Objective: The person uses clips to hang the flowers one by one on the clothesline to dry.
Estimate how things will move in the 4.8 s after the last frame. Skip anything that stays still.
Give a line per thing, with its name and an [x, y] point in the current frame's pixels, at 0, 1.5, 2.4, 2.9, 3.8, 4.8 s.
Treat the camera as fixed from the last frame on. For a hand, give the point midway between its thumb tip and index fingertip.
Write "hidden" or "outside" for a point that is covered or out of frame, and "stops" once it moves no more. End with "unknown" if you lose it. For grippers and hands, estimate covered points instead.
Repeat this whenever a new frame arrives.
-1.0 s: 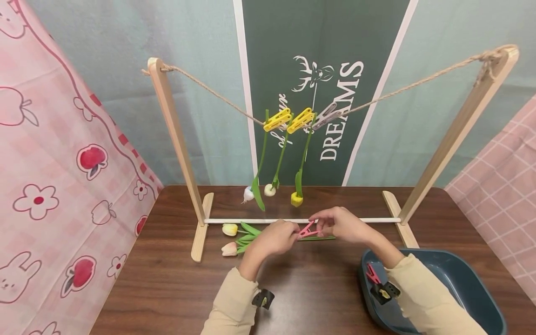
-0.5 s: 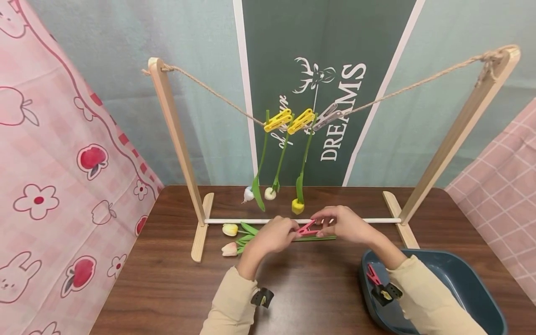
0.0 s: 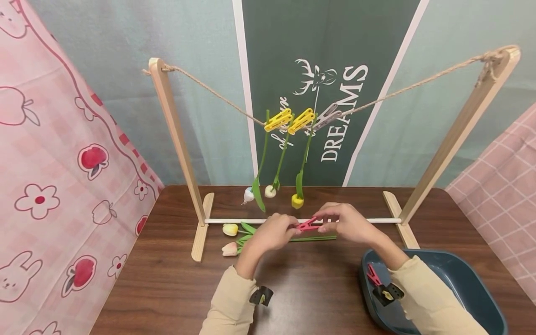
red clothespin: [308, 224] [337, 222] [344, 222] [351, 220] [349, 224] [350, 219]
pink tulip: [250, 244] [266, 243] [268, 247] [268, 237] [288, 199] [307, 176]
left hand: [306, 234] [291, 245] [289, 249] [282, 236] [299, 198] [316, 172]
right hand: [322, 226] [352, 223] [359, 225] [367, 223] [365, 226] [367, 221]

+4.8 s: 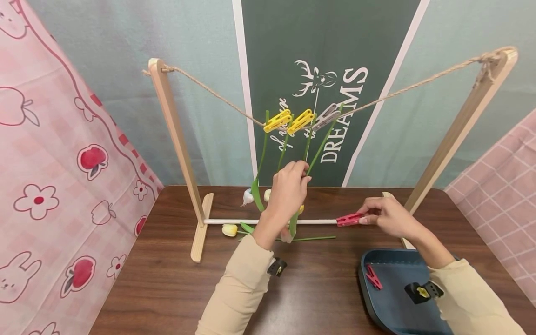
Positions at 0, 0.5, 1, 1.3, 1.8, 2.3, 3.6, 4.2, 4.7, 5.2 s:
red clothespin: [349, 220] [354, 194] [357, 159] [357, 139] [356, 114] [357, 106] [351, 115] [353, 116] [351, 112] [351, 112]
left hand: [315, 173] [317, 175] [317, 176] [318, 175] [318, 175] [319, 175] [320, 177] [318, 176] [312, 178] [305, 183]
right hand: [366, 221] [371, 194] [379, 157] [378, 135] [379, 108] [380, 97] [368, 107] [371, 104] [382, 118] [380, 142]

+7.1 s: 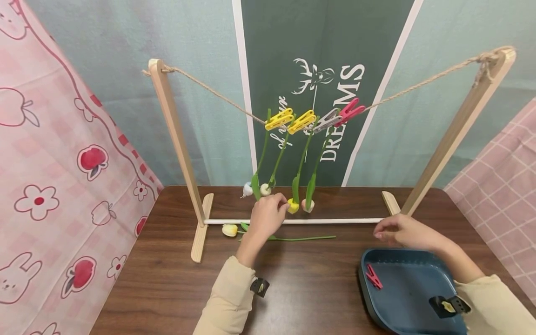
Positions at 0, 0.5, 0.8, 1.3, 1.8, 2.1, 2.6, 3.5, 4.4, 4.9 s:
red clothespin: [374, 276] [374, 276] [374, 276] [374, 279] [378, 276] [382, 268] [370, 239] [318, 227] [312, 226] [306, 224]
left hand: [293, 205] [291, 216] [290, 223] [287, 230] [287, 231] [289, 231] [301, 234] [323, 246] [313, 243] [309, 238]
right hand: [383, 239] [383, 266] [381, 274] [382, 277] [390, 278] [393, 269] [378, 239] [328, 229] [323, 226] [323, 227]

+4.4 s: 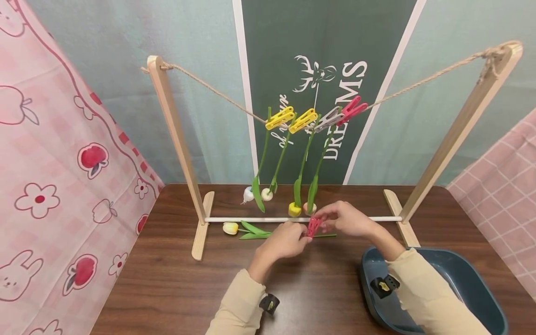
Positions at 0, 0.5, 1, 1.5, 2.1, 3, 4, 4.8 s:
red clothespin: [313, 226] [307, 224] [308, 225] [315, 224] [329, 226] [334, 229] [344, 232] [347, 236]
pale yellow tulip: [266, 234] [266, 234] [266, 234] [266, 234] [266, 234] [269, 242] [270, 242] [288, 218]
left hand: [314, 243] [310, 237] [308, 236] [298, 227] [291, 240] [290, 247] [288, 243] [305, 211]
right hand: [324, 225] [324, 226] [323, 224] [328, 225] [344, 226] [349, 230] [359, 234] [363, 238]

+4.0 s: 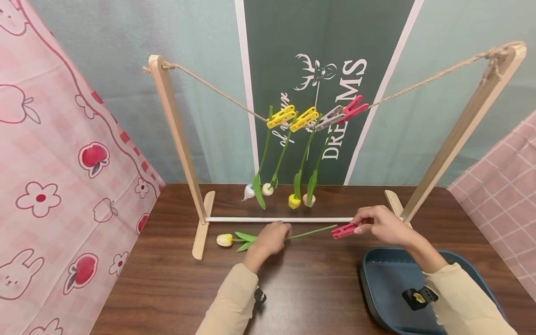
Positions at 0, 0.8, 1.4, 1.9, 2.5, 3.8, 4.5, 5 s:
red clothespin: [344, 231] [348, 235] [349, 234] [349, 233] [356, 225] [390, 114] [390, 99] [386, 107]
pale yellow tulip: [271, 240] [290, 216] [311, 194] [327, 181] [330, 176] [337, 171] [317, 202] [331, 201]
left hand: [289, 241] [306, 210] [326, 189] [336, 176] [340, 169] [345, 167] [343, 176] [347, 176]
right hand: [359, 233] [363, 237] [365, 237] [365, 236] [373, 225] [417, 104] [424, 87] [415, 95]

